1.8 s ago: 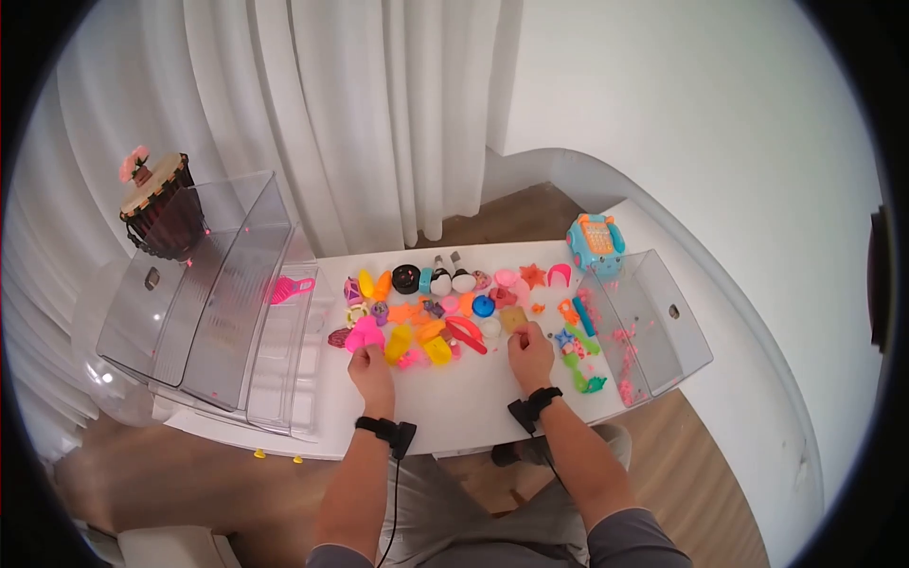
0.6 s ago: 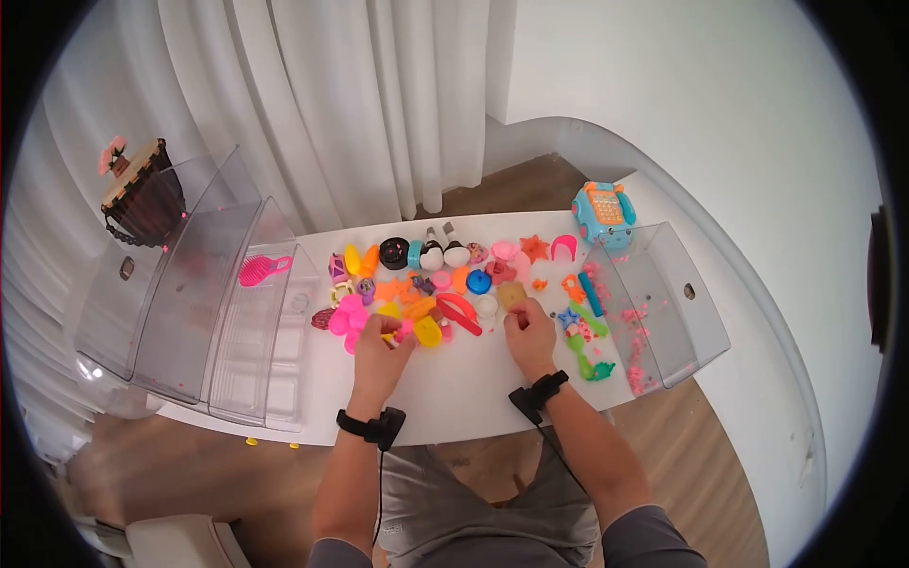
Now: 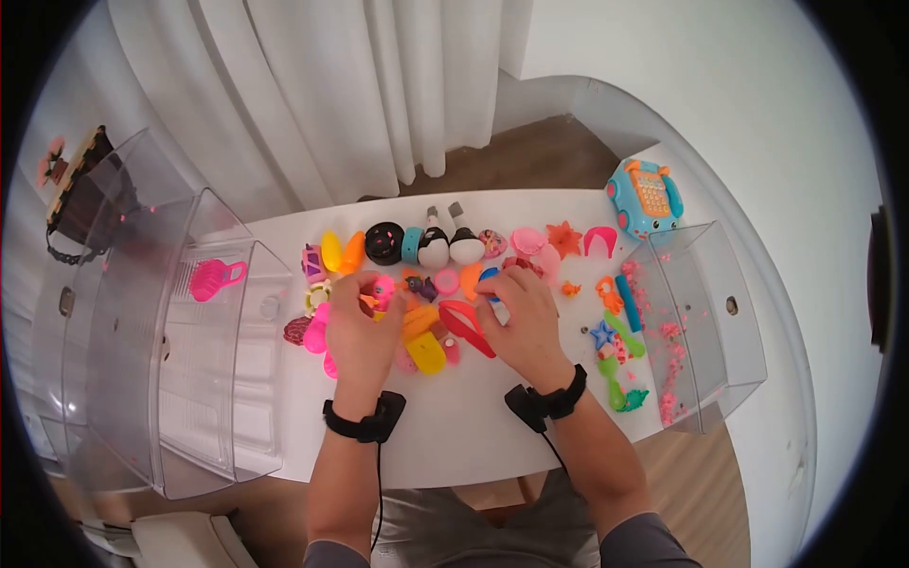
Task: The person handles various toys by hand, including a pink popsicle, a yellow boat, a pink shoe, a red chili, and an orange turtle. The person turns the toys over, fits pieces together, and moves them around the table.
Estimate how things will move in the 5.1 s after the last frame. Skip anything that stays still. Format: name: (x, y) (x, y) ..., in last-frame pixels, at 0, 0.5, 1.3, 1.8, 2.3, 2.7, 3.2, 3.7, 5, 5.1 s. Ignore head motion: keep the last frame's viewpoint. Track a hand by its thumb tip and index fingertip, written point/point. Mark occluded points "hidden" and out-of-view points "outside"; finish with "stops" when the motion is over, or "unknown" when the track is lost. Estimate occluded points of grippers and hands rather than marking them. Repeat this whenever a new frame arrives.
yellow plastic toy shoe: (425, 352) (425, 352) (425, 352) (425, 352) (426, 355) (428, 353) (418, 334) (433, 326) (424, 310) (428, 314)
small pink flower-patterned toy: (381, 293) (373, 305) (358, 293) (372, 295) (387, 297) stops
orange oblong toy food: (419, 321) (419, 321) (411, 320) (415, 306) (577, 294) (568, 313) stops
left hand: (401, 299)/(381, 282) (385, 309)/(366, 291) (375, 280)/(374, 276) (383, 298)/(376, 295) (430, 378)/(416, 329) (430, 374)/(417, 335) (420, 352)/(416, 317) (404, 299)/(422, 315) (416, 317)/(413, 290) (422, 316)/(415, 287)
right hand: (480, 300)/(484, 291) (415, 295)/(423, 275) (430, 331)/(429, 307) (432, 319)/(439, 309) (583, 302)/(590, 300) (553, 305)/(565, 288) (439, 343)/(449, 315) (447, 345)/(455, 311) (442, 342)/(445, 302) (451, 338)/(452, 313)

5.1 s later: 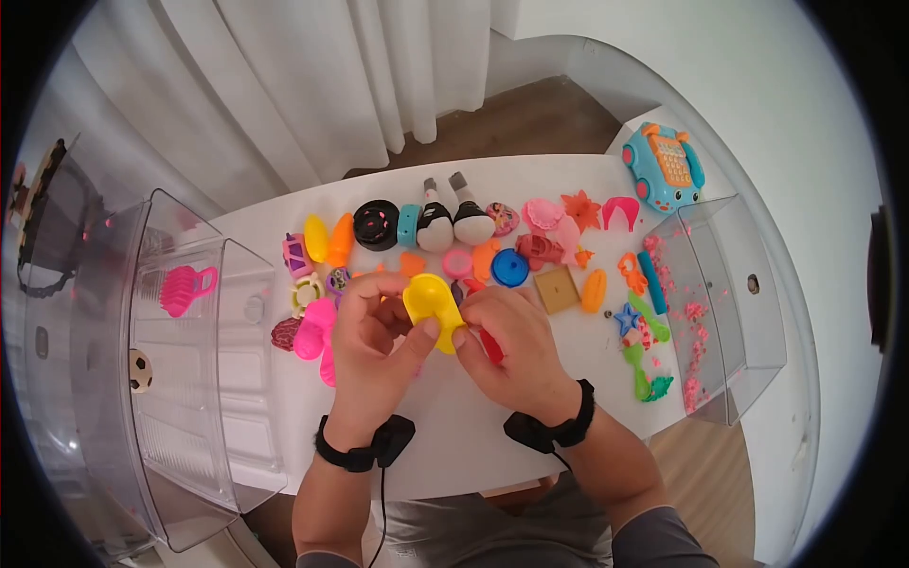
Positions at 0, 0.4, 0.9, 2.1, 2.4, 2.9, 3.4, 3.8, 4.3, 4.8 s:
yellow plastic toy shoe: (435, 311) (483, 332) (425, 323) (442, 297) (432, 303) (428, 313) (454, 312) (442, 338) (433, 321) (445, 327)
left hand: (429, 319)/(419, 285) (459, 353)/(454, 336) (420, 313)/(418, 293) (434, 323)/(445, 291) (440, 329)/(448, 301) (433, 326)/(435, 314) (461, 338)/(458, 322) (445, 350)/(447, 329) (461, 343)/(456, 317) (452, 334)/(452, 316)
right hand: (464, 340)/(466, 313) (488, 309)/(492, 301) (467, 330)/(470, 322) (459, 342)/(475, 329) (460, 349)/(470, 332) (467, 331)/(476, 323) (491, 310)/(495, 289) (487, 306)/(485, 284) (474, 323)/(480, 316) (493, 306)/(495, 296)

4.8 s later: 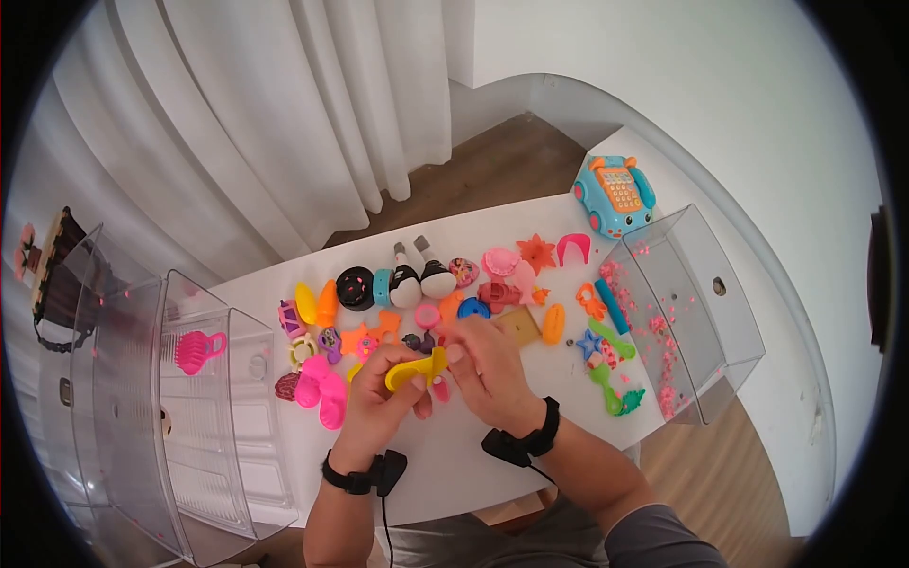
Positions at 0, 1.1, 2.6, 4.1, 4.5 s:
yellow plastic toy shoe: (416, 371) (409, 371) (413, 369) (315, 354) (303, 351)
left hand: (420, 376)/(419, 361) (421, 376)/(422, 370) (421, 375)/(435, 359) (292, 340)/(320, 324) (278, 338)/(311, 322)
right hand: (449, 350)/(451, 342) (442, 370)/(436, 357) (410, 411)/(418, 332) (406, 392)/(407, 371) (368, 389)/(377, 371)

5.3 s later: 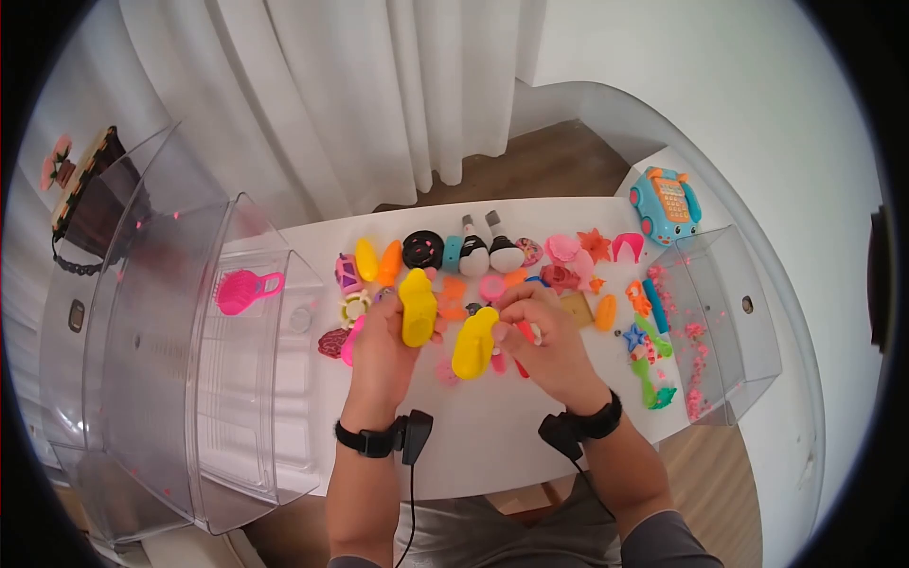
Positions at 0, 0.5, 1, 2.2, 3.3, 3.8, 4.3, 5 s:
yellow plastic toy shoe: (416, 307) (495, 337) (492, 329) (495, 329) (506, 330) (499, 333) (480, 326) (492, 331)
yellow plastic toy shoe: (474, 342) (514, 344) (502, 350) (512, 314) (518, 345) (516, 346) (497, 310) (510, 315)
left hand: (392, 292)/(431, 278) (482, 317)/(504, 310) (491, 341)/(516, 320) (498, 338)/(494, 306) (514, 362)/(514, 342) (509, 365)/(501, 364) (493, 348)/(489, 320) (511, 354)/(489, 340)
right hand: (493, 336)/(501, 326) (537, 324)/(534, 323) (521, 345)/(526, 321) (497, 367)/(509, 311) (524, 341)/(516, 322) (520, 344)/(512, 321) (515, 352)/(524, 293) (507, 360)/(500, 319)

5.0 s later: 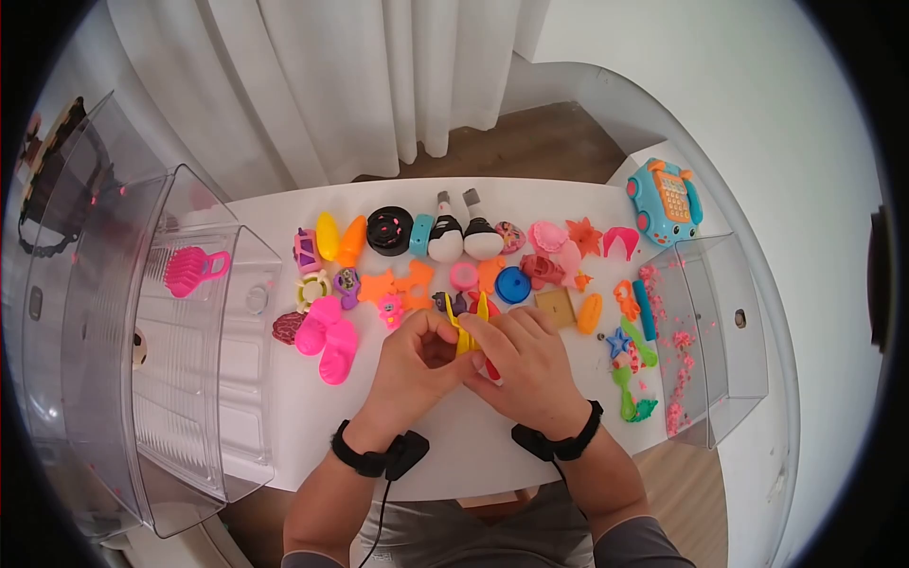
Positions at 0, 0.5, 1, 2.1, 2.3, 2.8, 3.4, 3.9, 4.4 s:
yellow plastic toy shoe: (459, 329) (473, 331) (472, 329) (465, 337) (465, 321) (451, 335) (470, 367) (467, 370) (461, 372)
yellow plastic toy shoe: (481, 312) (495, 308) (491, 300) (481, 337) (485, 335) (489, 332) (483, 348) (479, 355) (476, 357)
left hand: (479, 357)/(455, 339) (459, 334)/(457, 330) (446, 322)/(482, 327) (453, 353)/(462, 334) (451, 340)/(458, 325) (437, 325)/(452, 306) (455, 335)/(465, 328) stops
right hand: (474, 363)/(468, 318) (469, 369)/(482, 316) (461, 382)/(485, 314) (489, 349)/(493, 320) (500, 337)/(501, 313) (503, 331)/(501, 312) (487, 339)/(493, 312) (482, 347)/(482, 311) (454, 406)/(466, 302)

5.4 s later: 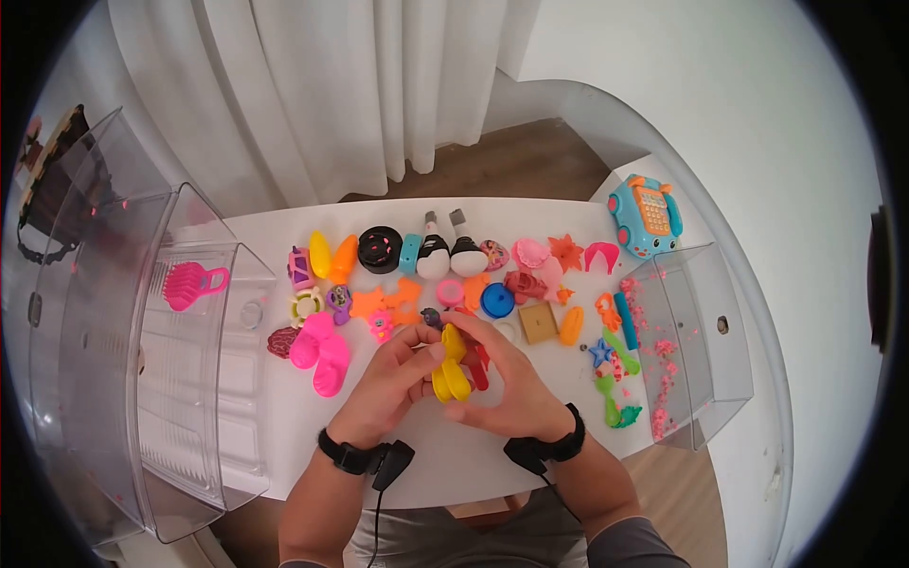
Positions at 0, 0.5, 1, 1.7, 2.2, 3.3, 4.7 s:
yellow plastic toy shoe: (443, 375) (426, 351) (445, 360) (438, 368) (427, 352) (430, 352) (424, 348)
yellow plastic toy shoe: (456, 364) (470, 342) (468, 363) (456, 353) (472, 347) (477, 353) (487, 334)
left hand: (433, 344)/(445, 340) (413, 328)/(432, 323) (430, 339)/(441, 335) (452, 351)/(453, 340) (423, 333)/(434, 328) (433, 339)/(438, 335) (423, 334)/(425, 326)
right hand: (449, 409)/(454, 318) (459, 385)/(482, 302) (448, 393)/(461, 312) (455, 374)/(470, 338) (485, 344)/(492, 342) (482, 345)/(485, 348) (496, 334)/(491, 327)

